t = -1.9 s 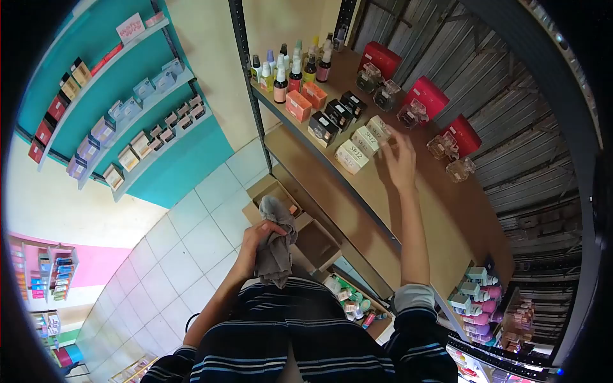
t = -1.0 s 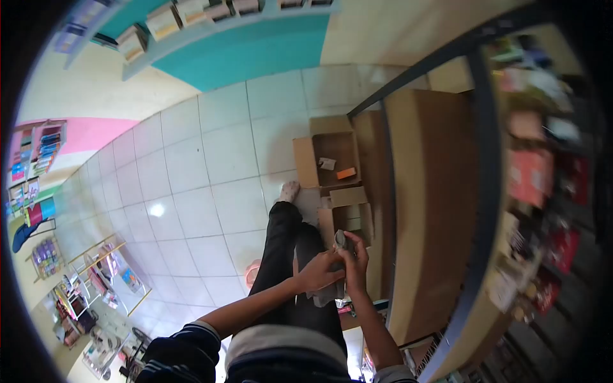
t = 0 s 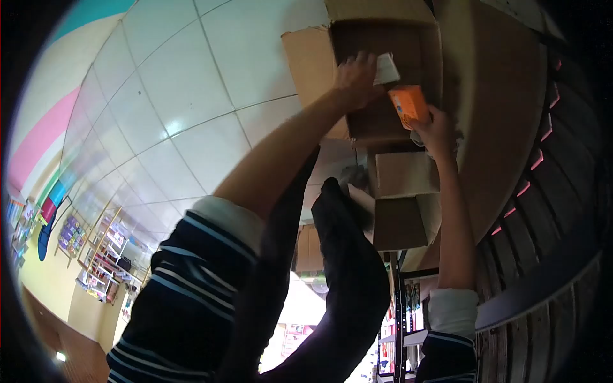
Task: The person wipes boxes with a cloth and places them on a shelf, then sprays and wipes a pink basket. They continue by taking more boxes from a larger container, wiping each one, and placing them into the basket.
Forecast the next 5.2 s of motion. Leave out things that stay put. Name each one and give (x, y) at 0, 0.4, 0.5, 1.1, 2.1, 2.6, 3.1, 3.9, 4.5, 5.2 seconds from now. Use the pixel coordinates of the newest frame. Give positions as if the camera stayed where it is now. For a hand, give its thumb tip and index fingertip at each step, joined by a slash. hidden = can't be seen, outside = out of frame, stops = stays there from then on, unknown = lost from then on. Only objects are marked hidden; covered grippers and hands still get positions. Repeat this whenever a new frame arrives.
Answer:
gray cleaning cloth: (421, 138) outside outside hidden hidden hidden hidden hidden hidden hidden
orange papaya soap box: (410, 105) outside hidden hidden hidden hidden hidden hidden hidden hidden
white soap box with black mark: (383, 69) (277, 322) outside hidden hidden hidden hidden hidden hidden hidden
left hand: (373, 89)/(369, 66) outside/(289, 302) unknown
right hand: (411, 123)/(420, 114) outside unknown

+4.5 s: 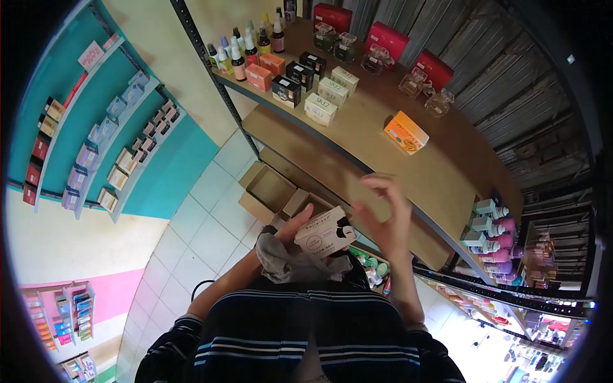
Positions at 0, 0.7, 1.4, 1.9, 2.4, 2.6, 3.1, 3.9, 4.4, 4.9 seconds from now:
gray cleaning cloth: (292, 265) (288, 254) (282, 259) (282, 255) (299, 214) (311, 234) (301, 240) (298, 245) (295, 242) (286, 254)
orange papaya soap box: (406, 132) (406, 132) (355, 131) (360, 133) (360, 133) (360, 133) (360, 133) (354, 130) stops
white soap box with black mark: (326, 232) (315, 222) (311, 228) (305, 221) (304, 188) (335, 222) (401, 165) (404, 161) (389, 157) (391, 156)
left hand: (309, 202)/(343, 219) (300, 198)/(326, 206) (299, 208)/(326, 208) (284, 207)/(310, 210) (278, 202)/(303, 197) (295, 206)/(316, 211) (299, 208)/(332, 218) (309, 227)/(327, 222) (311, 235)/(326, 224) (274, 228)/(303, 236)
right hand: (351, 206)/(367, 185) (333, 233)/(336, 225) (362, 141)/(363, 123) (309, 235)/(303, 195) (302, 231)/(295, 212) (339, 206)/(324, 186) (400, 175)/(407, 160) (358, 137)/(363, 112) (391, 168)/(398, 149) (337, 220)/(361, 190)

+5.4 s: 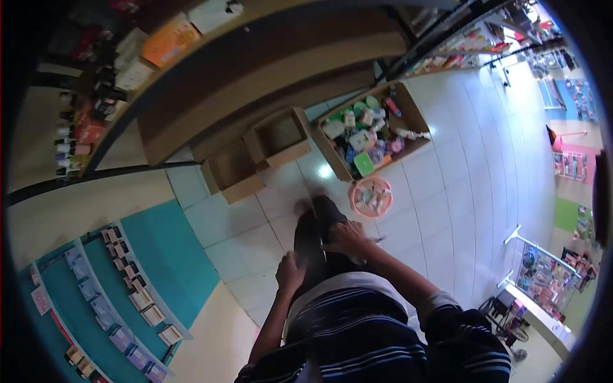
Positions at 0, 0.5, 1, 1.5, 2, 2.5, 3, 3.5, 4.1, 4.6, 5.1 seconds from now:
gray cleaning cloth: (358, 255) (388, 306) (373, 243) (371, 227) (371, 208) (330, 154) (288, 148) (293, 154) (287, 167) (297, 170) (280, 121)
pink plastic basket: (370, 197) (370, 197) (370, 197) (370, 203) (352, 170) (306, 135) (283, 139) (287, 139) (285, 139) (293, 132) (245, 169)
bunch of clear plastic wrappers: (370, 197) (370, 197) (370, 197) (368, 204) (349, 175) (295, 140) (273, 141) (276, 140) (263, 149) (256, 149) (256, 149)
left hand: (305, 260)/(295, 255) (329, 319)/(326, 318) (291, 195)/(286, 182) (282, 170)/(277, 163) (280, 163)/(271, 154) (299, 132)/(294, 120) (280, 127)/(283, 122) (272, 129)/(274, 127) (278, 138)/(274, 133) (284, 150)/(277, 145) (245, 198)/(232, 193)
right hand: (326, 246)/(334, 232) (370, 304)/(371, 303) (373, 229)/(368, 231) (375, 219)/(370, 220) (372, 192)/(371, 189) (319, 135)/(322, 131) (278, 132)/(277, 123) (281, 137)/(285, 123) (280, 152)/(281, 135) (291, 160)/(291, 142) (263, 115)/(261, 108)

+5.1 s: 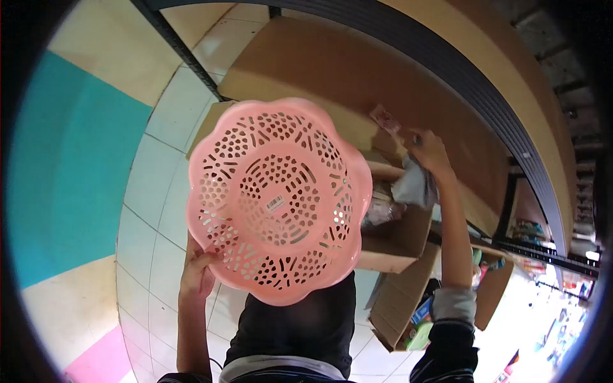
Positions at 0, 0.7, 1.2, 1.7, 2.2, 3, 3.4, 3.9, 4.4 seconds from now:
gray cleaning cloth: (415, 185) (422, 212) hidden hidden hidden hidden hidden hidden hidden
pink plastic basket: (279, 201) (285, 203) (354, 314) (310, 375) (272, 381) (106, 337) hidden hidden hidden
small pink and white packet: (385, 120) (396, 145) hidden hidden hidden hidden hidden hidden hidden
left hand: (219, 259)/(205, 214) (231, 244)/(231, 220) (283, 318)/(299, 306) (251, 382)/(275, 368) outside/(247, 370) (77, 324)/(86, 295) unknown
right hand: (405, 143)/(408, 131) (414, 174)/(416, 146) (334, 348)/(345, 325) unknown

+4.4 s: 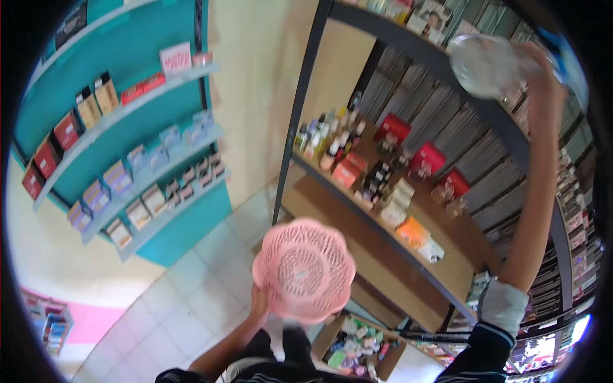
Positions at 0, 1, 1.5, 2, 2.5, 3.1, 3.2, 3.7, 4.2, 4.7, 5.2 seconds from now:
pink plastic basket: (305, 271) (373, 299) (384, 295) (388, 297) (368, 277) (318, 232) (308, 225) (291, 227) (277, 232) (267, 243) (256, 238)
clear spray bottle with blue trigger: (508, 67) (414, 325) (420, 334) (431, 315) (417, 310) (360, 279) (352, 275) (336, 270) (326, 282) (334, 265) (394, 180)
left hand: (268, 285)/(270, 274) (345, 323)/(332, 303) (357, 316)/(346, 299) (362, 317)/(352, 298) (337, 298)/(327, 281) (283, 251)/(276, 234) (278, 244)/(270, 227) (260, 245)/(255, 232) (249, 256)/(244, 242) (240, 272)/(233, 256) (227, 268)/(221, 254)
right hand: (535, 52)/(526, 36) (409, 324)/(405, 312) (413, 336)/(403, 316) (428, 312)/(426, 300) (411, 310)/(405, 290) (340, 276)/(324, 249) (333, 273)/(315, 242) (312, 267)/(299, 240) (304, 282)/(288, 267) (312, 262)/(299, 232) (394, 162)/(392, 135)

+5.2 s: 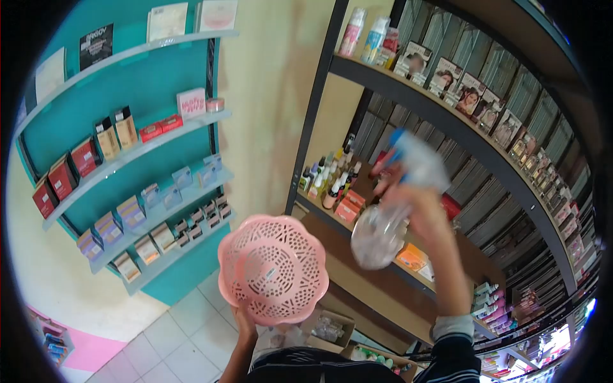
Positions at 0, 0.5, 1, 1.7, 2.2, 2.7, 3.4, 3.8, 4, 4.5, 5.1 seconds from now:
gray cleaning cloth: hidden hidden hidden hidden (412, 329) (406, 344) (419, 331) (414, 332) (413, 341) (418, 329) (435, 324)
pink plastic basket: (273, 270) (262, 269) (277, 263) (416, 313) (420, 343) (419, 346) (425, 345) (423, 347) (426, 347) stops
clear spray bottle with blue trigger: (393, 209) (442, 58) (433, 60) hidden hidden hidden hidden hidden hidden hidden hidden
left hand: (248, 298)/(240, 287) (240, 298)/(231, 287) (245, 292)/(240, 281) (375, 311)/(379, 308) (400, 344)/(397, 334) (403, 348)/(398, 341) (412, 351)/(403, 345) (408, 354)/(399, 351) (411, 353)/(402, 349) (411, 357)/(402, 356) (411, 360)/(406, 353)
right hand: (393, 194)/(389, 173) (444, 28)/(448, 24) (463, 51)/(476, 47) (442, 327)/(437, 320) (422, 341)/(425, 334) (412, 345)/(413, 341) (400, 346)/(411, 330) (396, 352)/(406, 336) (399, 367)/(402, 351) (401, 356)/(405, 341) (413, 331)/(426, 319)

